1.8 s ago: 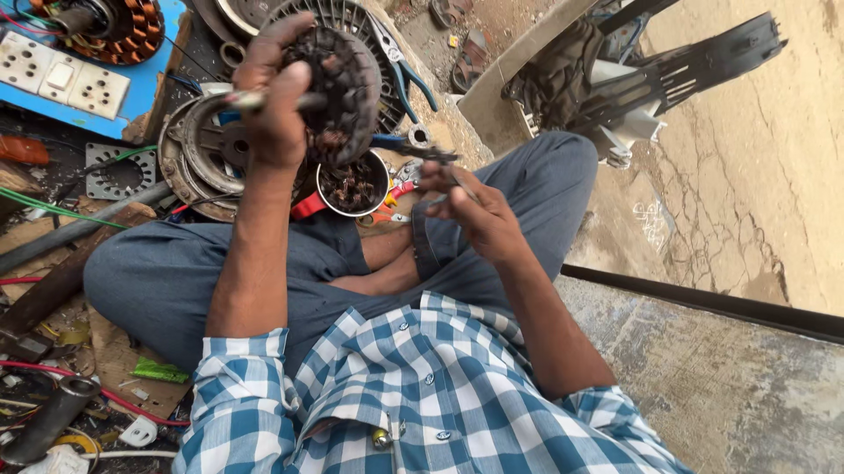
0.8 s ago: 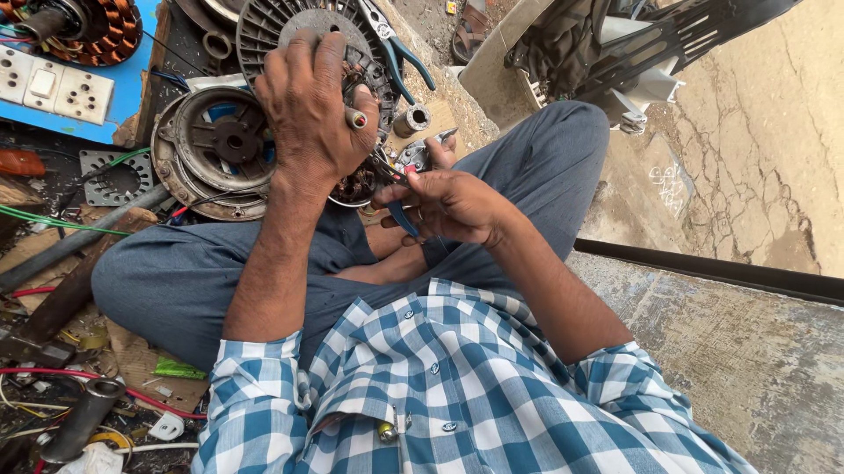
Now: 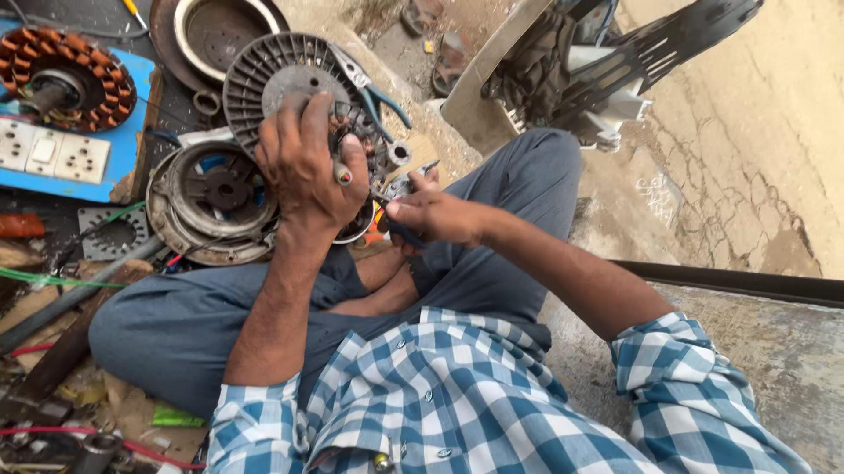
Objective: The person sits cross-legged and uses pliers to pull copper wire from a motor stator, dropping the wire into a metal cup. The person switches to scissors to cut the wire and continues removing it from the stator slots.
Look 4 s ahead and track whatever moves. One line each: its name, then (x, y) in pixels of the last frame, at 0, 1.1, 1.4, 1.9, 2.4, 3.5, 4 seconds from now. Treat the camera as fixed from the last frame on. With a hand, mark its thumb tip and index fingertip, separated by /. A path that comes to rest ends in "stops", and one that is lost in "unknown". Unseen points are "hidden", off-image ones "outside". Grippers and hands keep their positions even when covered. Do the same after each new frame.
round motor stator with shaft and copper windings: (343, 155) (339, 141) (331, 140) (325, 132) (335, 139) (324, 127) (306, 123)
pliers with dark blue handles: (393, 213) (382, 206) (367, 200) (360, 191) (374, 198) (361, 198) (358, 191)
left hand: (355, 143)/(324, 94) (335, 144)/(311, 89) (328, 127)/(302, 81) (319, 124)/(293, 76) (335, 136)/(313, 82) (304, 118)/(287, 69) (296, 118)/(268, 69)
right hand: (388, 207)/(387, 234) (370, 221)/(372, 216) (344, 218)/(359, 212) (365, 195)/(378, 204) (370, 200)/(371, 199) (364, 205)/(374, 196) (374, 205)/(375, 196)

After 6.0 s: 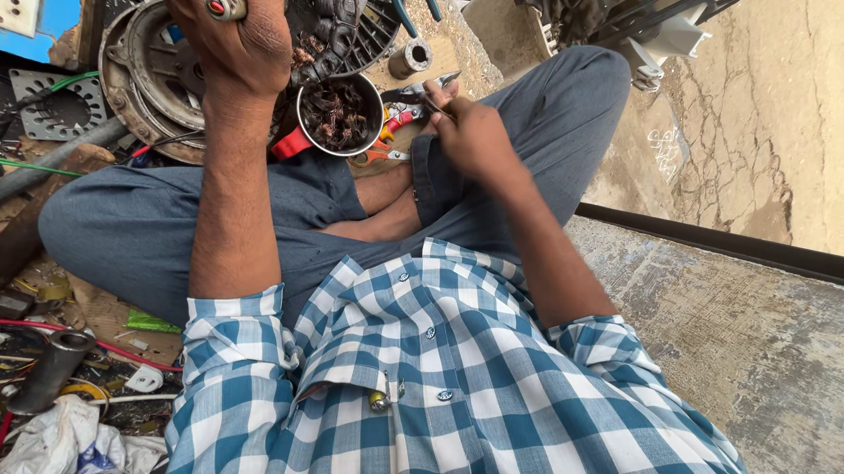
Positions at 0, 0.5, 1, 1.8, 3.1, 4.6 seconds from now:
round motor stator with shaft and copper windings: hidden hidden hidden (310, 8) (339, 16) (343, 25)
pliers with dark blue handles: (429, 100) (411, 90) stops
orange-handled scissors: (377, 155) (391, 150) (407, 145) (392, 145) (382, 137) (383, 129)
right hand: (436, 119)/(444, 120) (378, 150)/(379, 144) (407, 171)/(393, 148) (428, 140)/(405, 141) (407, 168)/(371, 124) (412, 171)/(372, 116)

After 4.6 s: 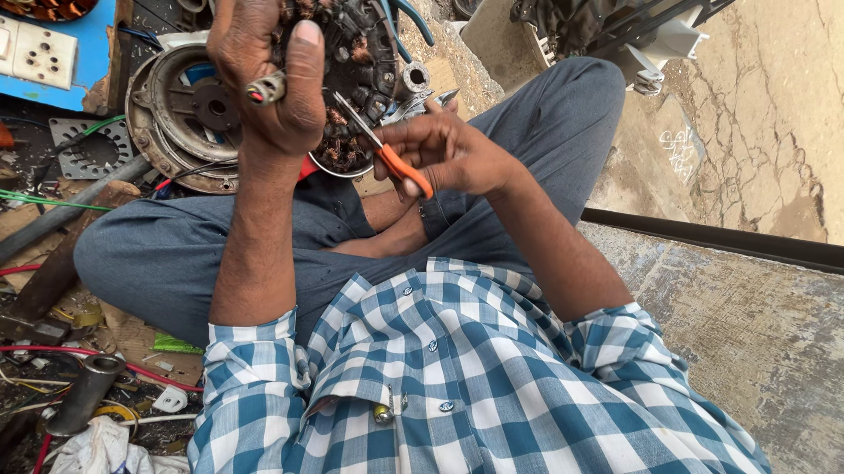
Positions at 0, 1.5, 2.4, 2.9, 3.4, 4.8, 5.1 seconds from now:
round motor stator with shaft and copper windings: (338, 59) (349, 67) (348, 65) (342, 66) hidden (314, 56) (313, 34)
orange-handled scissors: (384, 150) (400, 159) (389, 153) (383, 153) (417, 202) (405, 195) (405, 195)
left hand: (312, 34)/outside (338, 57)/outside (331, 56)/outside (320, 45)/(318, 2) unknown
right hand: (412, 188)/(373, 139) (433, 190)/(393, 148) (411, 191)/(379, 147) (408, 184)/(376, 143) (433, 218)/(397, 172) (421, 108)/(425, 98) (380, 133)/(377, 119)

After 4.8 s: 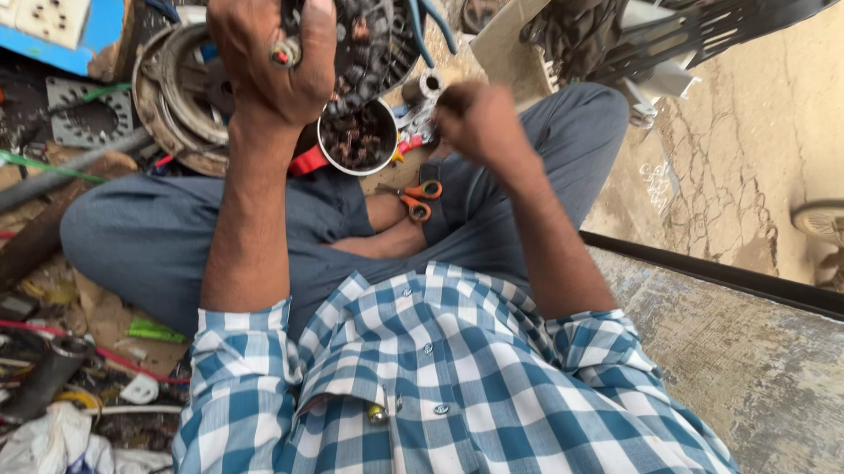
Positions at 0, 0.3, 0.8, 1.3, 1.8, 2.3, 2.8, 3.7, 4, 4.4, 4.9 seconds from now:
round motor stator with shaft and copper windings: (340, 50) (349, 29) (335, 44) (321, 44) (332, 42) (380, 75) (343, 46) (360, 49) (386, 64) (378, 55) (380, 67)
pliers with dark blue handles: (419, 118) (428, 122) (444, 127) (460, 133) (467, 110) (438, 133) (507, 140) (410, 131) (416, 146) (398, 140) (407, 136)
left hand: (323, 4)/outside (324, 7)/outside (327, 16)/outside (298, 11)/outside (318, 12)/outside (367, 43)/outside (338, 23)/outside (379, 56)/outside (394, 75)/(401, 8) (381, 60)/(392, 10) (378, 66)/(387, 38)
right hand: (434, 115)/(438, 105) (387, 134)/(385, 120) (380, 138)/(387, 137) (459, 149)/(454, 134) (500, 120)/(488, 120) (429, 164)/(414, 124) (508, 194)/(519, 190) (419, 134)/(401, 151) (404, 179)/(399, 157) (375, 159)/(381, 146) (394, 160)/(395, 150)

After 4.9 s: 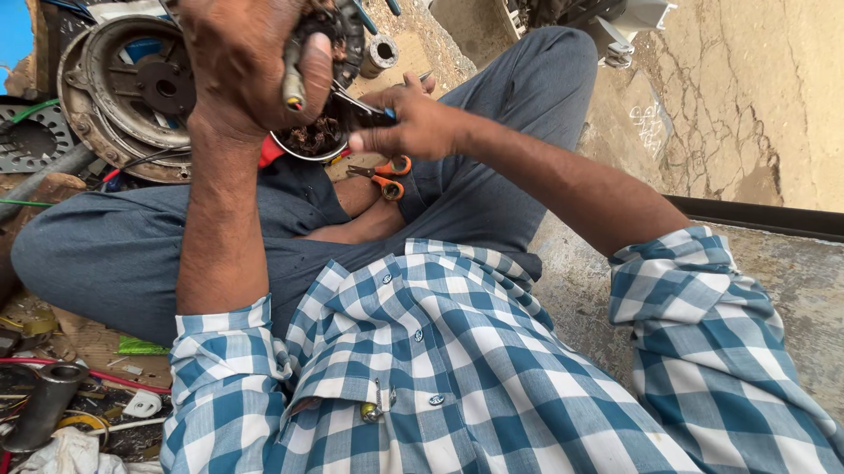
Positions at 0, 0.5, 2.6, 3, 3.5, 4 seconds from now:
round motor stator with shaft and copper windings: (311, 39) (279, 34) (301, 39) (294, 38) (296, 42) (264, 22)
pliers with dark blue handles: (364, 112) (339, 95) (348, 105) (342, 92) (360, 115) (418, 111)
left hand: (308, 38)/(314, 5) (277, 30)/(276, 18) (296, 20)/(287, 16) (281, 11)/(264, 22) (281, 3)/outside outside
right hand: (355, 139)/(357, 129) (340, 118)/(349, 106) (355, 118)/(376, 136) (344, 116)/(353, 117) (334, 132)/(367, 127) (408, 138)/(410, 126)

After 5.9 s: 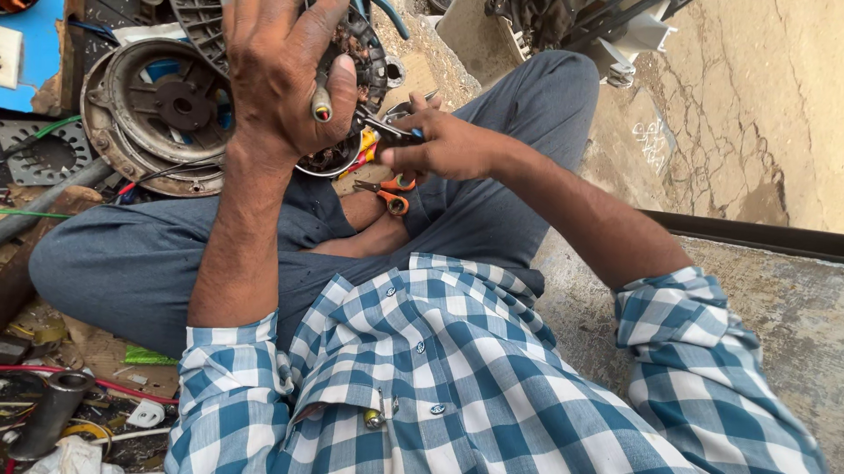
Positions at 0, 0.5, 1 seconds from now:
round motor stator with shaft and copper windings: (332, 68) (319, 52) hidden
pliers with dark blue handles: (390, 132) (369, 120) (378, 134)
left hand: (340, 65)/outside (326, 55)/outside unknown
right hand: (384, 156)/(380, 139) (368, 139)/(375, 132) (357, 150)/(381, 143)

